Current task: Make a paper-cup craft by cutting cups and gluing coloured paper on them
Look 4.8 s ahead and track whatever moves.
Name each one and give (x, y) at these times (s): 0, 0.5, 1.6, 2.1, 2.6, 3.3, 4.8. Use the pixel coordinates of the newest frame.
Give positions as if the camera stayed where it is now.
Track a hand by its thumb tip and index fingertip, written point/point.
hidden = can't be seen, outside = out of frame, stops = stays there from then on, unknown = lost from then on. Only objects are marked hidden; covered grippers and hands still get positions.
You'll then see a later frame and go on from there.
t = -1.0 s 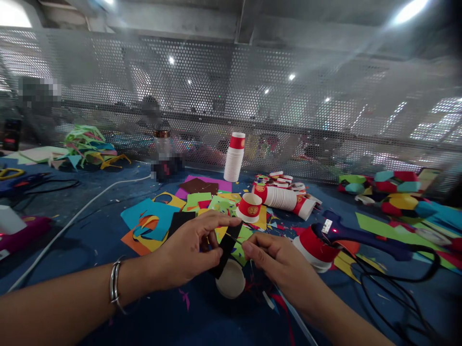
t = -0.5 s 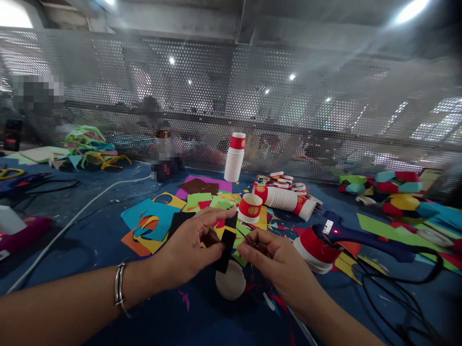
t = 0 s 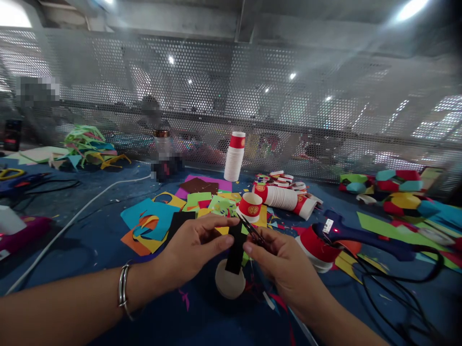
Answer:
black paper strip: (235, 248) (234, 247) (234, 255) (221, 230) (225, 233) (229, 241) (195, 254)
scissors: (256, 236) (255, 234) (254, 239) (251, 238) (250, 245) (250, 252) (273, 259)
left hand: (235, 242)/(240, 225) (235, 240)/(237, 221) (236, 254)/(240, 240) (222, 237)/(227, 214) (222, 243)/(233, 218) (225, 248)/(236, 221) (199, 269)/(198, 252)
right hand: (240, 241)/(242, 245) (240, 241)/(241, 244) (240, 245)/(242, 249) (244, 234)/(244, 246) (237, 242)/(240, 260) (236, 244)/(242, 264) (268, 252)/(278, 258)

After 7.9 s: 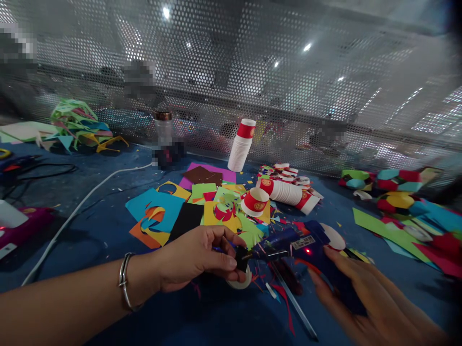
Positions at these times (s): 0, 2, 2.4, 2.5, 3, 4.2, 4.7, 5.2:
black paper strip: (241, 258) (225, 222) (222, 217) (222, 217) (223, 220) (229, 240) stops
dark blue glue gun: (314, 252) hidden (345, 236) (349, 233) stops
left hand: (242, 268)/(242, 247) (228, 225)/(225, 213) (226, 219)/(221, 208) (225, 220)/(222, 208) (225, 225)/(224, 212) (231, 250)/(236, 233) (231, 247)/(237, 238) (230, 239)/(233, 229)

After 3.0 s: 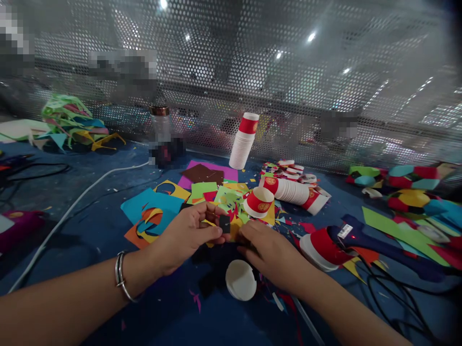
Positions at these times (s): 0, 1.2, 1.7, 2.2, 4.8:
black paper strip: (224, 224) (231, 246) (232, 248) (234, 249) (230, 245)
left hand: (227, 230)/(226, 216) (233, 259)/(238, 239) (234, 255)/(240, 245) (233, 246)/(236, 234) (235, 245)/(231, 233)
right hand: (243, 247)/(242, 246) (241, 252)/(246, 261) (241, 256)/(246, 266) (242, 250)/(244, 259) unknown

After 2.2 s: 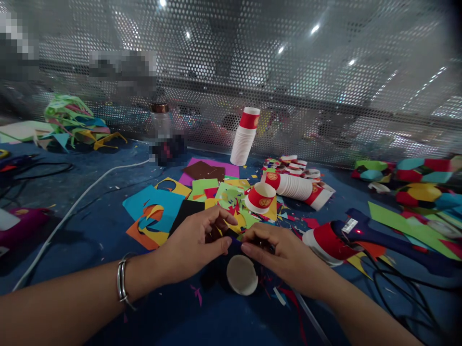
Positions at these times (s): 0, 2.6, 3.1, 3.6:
left hand: (233, 241)/(236, 229) (235, 239)/(232, 228) (239, 245)/(236, 238) (243, 249)/(243, 243)

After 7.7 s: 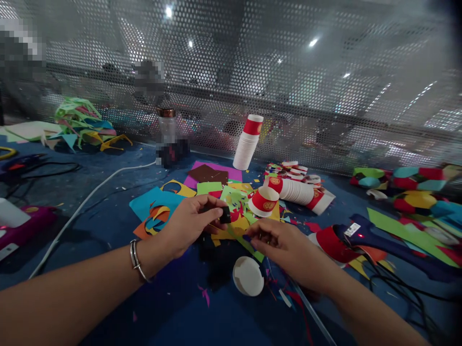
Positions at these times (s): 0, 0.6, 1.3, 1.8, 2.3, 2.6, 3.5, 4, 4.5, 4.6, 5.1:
black paper strip: (224, 214) (239, 230) (245, 236) (247, 238) (248, 243) (249, 243) (248, 238) (246, 235) (251, 241) (251, 242) (253, 246)
purple paper strip: hidden (254, 230) (243, 237) (245, 239) (245, 243) (245, 244) (248, 231) (244, 232) (251, 234) (251, 236) (255, 245)
left hand: (228, 211)/(227, 208) (244, 226)/(234, 227) (248, 235)/(233, 236) (251, 236)/(238, 238) (251, 234)/(242, 240) (251, 235)/(242, 242) (248, 231)/(241, 240) (246, 228)/(240, 237) (252, 236)/(240, 242) (253, 238)/(241, 244) (254, 240)/(245, 247)
right hand: (251, 241)/(247, 239) (253, 226)/(256, 229) (252, 223)/(255, 228) (250, 226)/(254, 232) (250, 229)/(254, 233) (250, 230)/(254, 234) (250, 235)/(253, 236) (249, 233)/(252, 240) (254, 230)/(257, 239) (253, 234)/(258, 240) (256, 236)/(262, 244)

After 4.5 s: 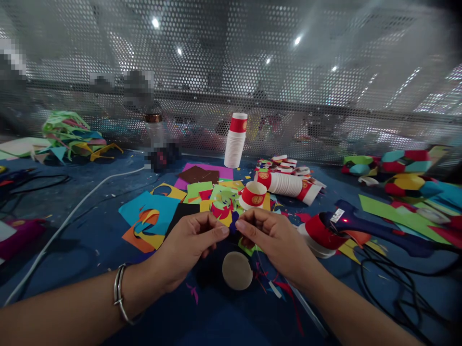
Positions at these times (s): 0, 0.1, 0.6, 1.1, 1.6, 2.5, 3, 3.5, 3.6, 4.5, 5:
black paper strip: (232, 234) (233, 235) (235, 238) (237, 239) (234, 232) (241, 222) (233, 231) (235, 229) (234, 230) (236, 234) (235, 237)
purple paper strip: (232, 227) (233, 228) (237, 237) (237, 239) (234, 224) (241, 221) (236, 224) (236, 223) (236, 224) (236, 231) (235, 235)
left hand: (233, 228)/(223, 236) (234, 230)/(223, 237) (235, 232)/(228, 240) (235, 232)/(230, 242) (231, 225)/(225, 235) (219, 215)/(218, 205) (229, 220)/(227, 227) (234, 234)/(228, 223) (238, 240)/(230, 223) (233, 231)/(232, 224) (235, 243)/(231, 229)
right hand: (235, 222)/(240, 231) (234, 226)/(240, 233) (237, 228)/(244, 236) (238, 227)/(245, 237) (241, 225)/(243, 236) (248, 219)/(253, 229) (242, 227)/(247, 239) (244, 226)/(249, 237) (242, 228)/(247, 238) (242, 228)/(242, 238) (242, 233)/(242, 242)

